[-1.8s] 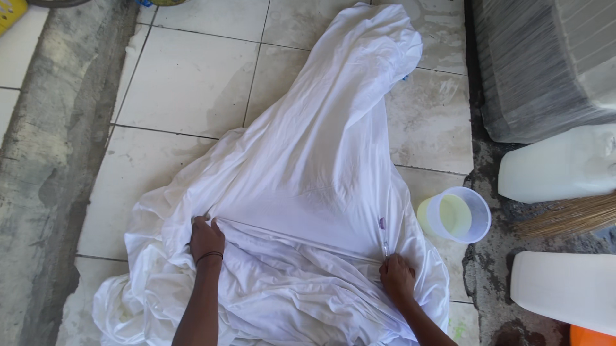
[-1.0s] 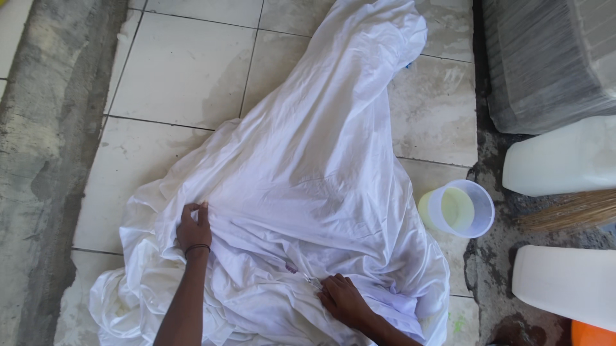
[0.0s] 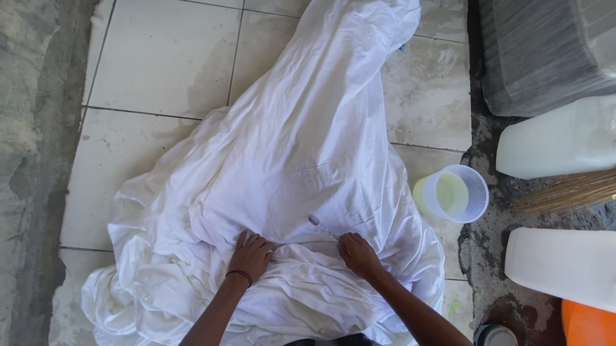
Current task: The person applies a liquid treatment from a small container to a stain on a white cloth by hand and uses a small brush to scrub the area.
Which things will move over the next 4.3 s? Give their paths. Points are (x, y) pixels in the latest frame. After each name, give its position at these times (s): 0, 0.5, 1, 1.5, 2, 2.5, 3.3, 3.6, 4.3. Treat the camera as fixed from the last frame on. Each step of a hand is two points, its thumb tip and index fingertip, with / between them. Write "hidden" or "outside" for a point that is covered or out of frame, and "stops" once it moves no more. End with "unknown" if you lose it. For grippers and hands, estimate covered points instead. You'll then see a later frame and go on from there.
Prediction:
clear toothbrush with purple head: (330, 234) (349, 243) (343, 214) (329, 241) (324, 239) (341, 232) (442, 213) (330, 236) (323, 232)
left hand: (273, 253)/(275, 249) (277, 250)/(273, 250) (277, 231)/(261, 203) (282, 228)/(259, 199) (282, 229)/(259, 198) (280, 229)/(267, 206) (335, 295)/(333, 277) (332, 295)/(331, 277) (328, 295)/(327, 277)
right hand: (339, 247)/(344, 250) (351, 253)/(361, 259) (345, 226)/(350, 224) (335, 248)/(345, 252) (327, 245)/(338, 253) (350, 241)/(355, 244) (438, 236)/(439, 219) (342, 251)/(332, 238) (335, 247)/(324, 235)

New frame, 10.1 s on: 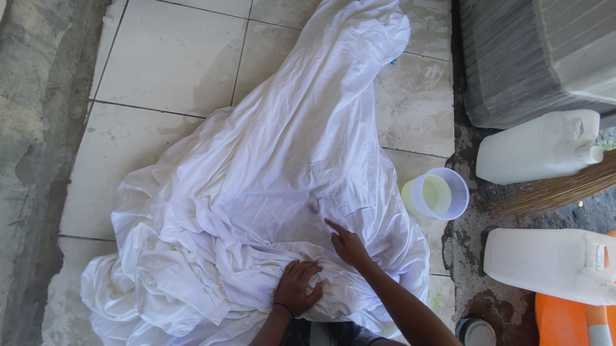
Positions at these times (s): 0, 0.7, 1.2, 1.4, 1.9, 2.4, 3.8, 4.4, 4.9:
clear toothbrush with purple head: (327, 223) (327, 228) (321, 224) (312, 233) (315, 234) (308, 229) (397, 211) (437, 211) (370, 221)
right hand: (333, 238)/(323, 225) (331, 240)/(321, 229) (326, 237)/(316, 225) (321, 241)/(311, 230) (320, 243)/(311, 229) (312, 249)/(308, 226) (396, 228)/(395, 212) (442, 217)/(436, 209) (376, 240)/(372, 223)

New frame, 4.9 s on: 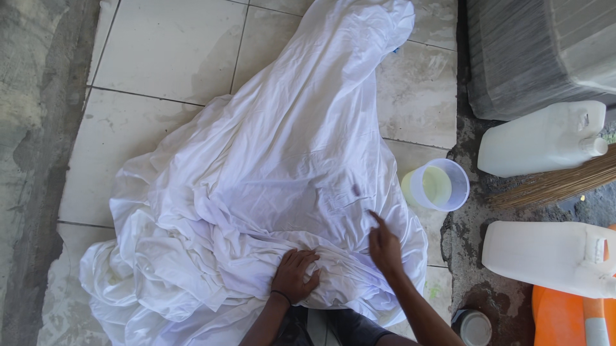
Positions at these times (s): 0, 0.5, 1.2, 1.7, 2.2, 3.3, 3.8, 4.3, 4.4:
clear toothbrush with purple head: (369, 210) (320, 216) (326, 196) (325, 212) (320, 196) (324, 202) (319, 203) (319, 202) (317, 189)
right hand: (375, 229)/(371, 212) (334, 225)/(323, 214) (335, 209)/(327, 195) (331, 224)/(328, 209) (325, 207)/(322, 195) (327, 215)/(325, 200) (325, 217)/(325, 203) (327, 220)/(326, 202) (324, 209)/(324, 188)

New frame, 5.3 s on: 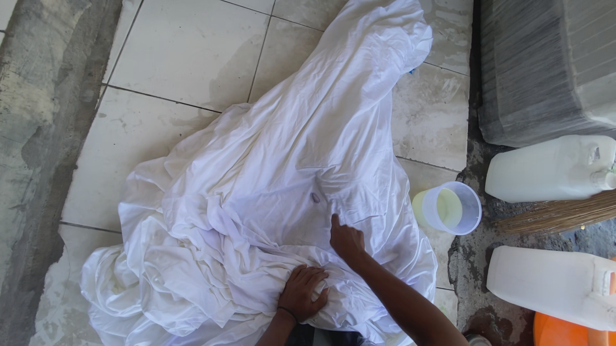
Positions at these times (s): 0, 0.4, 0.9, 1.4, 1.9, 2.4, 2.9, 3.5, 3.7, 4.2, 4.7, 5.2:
large white cloth: (290, 188) (290, 187) (291, 188) (294, 188) (293, 187) (299, 188) (303, 188) (293, 193) stops
clear toothbrush with purple head: (329, 214) (330, 209) (334, 193) (333, 205) (362, 216) (397, 233) (422, 244) (341, 253) (324, 262) (329, 251) (345, 250) (325, 215)
left hand: (328, 289)/(329, 274) (327, 289)/(329, 274) (327, 284)/(328, 270) (326, 289)/(328, 275) (308, 262)/(306, 251) (275, 270)/(266, 280) (251, 298)/(243, 305) (205, 234)/(203, 223) (175, 237)/(171, 227) (262, 228)/(240, 202) (248, 246)/(224, 212) (275, 230)/(256, 201)
right hand: (337, 228)/(337, 214) (337, 227)/(337, 211) (342, 206)/(340, 194) (337, 220)/(337, 216) (358, 223)/(373, 220) (389, 241)/(386, 249) (411, 253)/(409, 257) (345, 266)/(345, 262) (330, 273)/(330, 269) (340, 260)/(341, 261) (353, 262)/(357, 267) (331, 225)/(339, 233)

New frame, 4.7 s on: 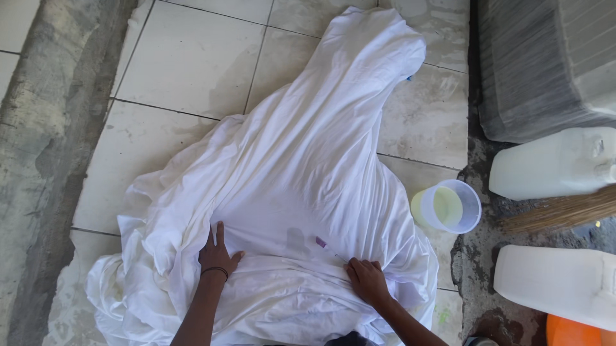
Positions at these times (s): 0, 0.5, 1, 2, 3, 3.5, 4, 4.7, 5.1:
clear toothbrush with purple head: (340, 255) (317, 220) (312, 228) (446, 223) (301, 220) (303, 224) (306, 228) (313, 215) (310, 222)
left hand: (244, 253)/(220, 220) (269, 236)/(250, 208) (271, 251)/(246, 210) (272, 253)/(244, 208) (269, 247)/(245, 206) stops
right hand: (348, 266)/(352, 271) (322, 229)/(332, 238) (317, 231)/(326, 241) (453, 233)/(448, 228) (315, 225)/(307, 215) (317, 229)/(308, 219) (322, 234)/(313, 222) (320, 228)/(314, 216) (319, 240)/(313, 223)

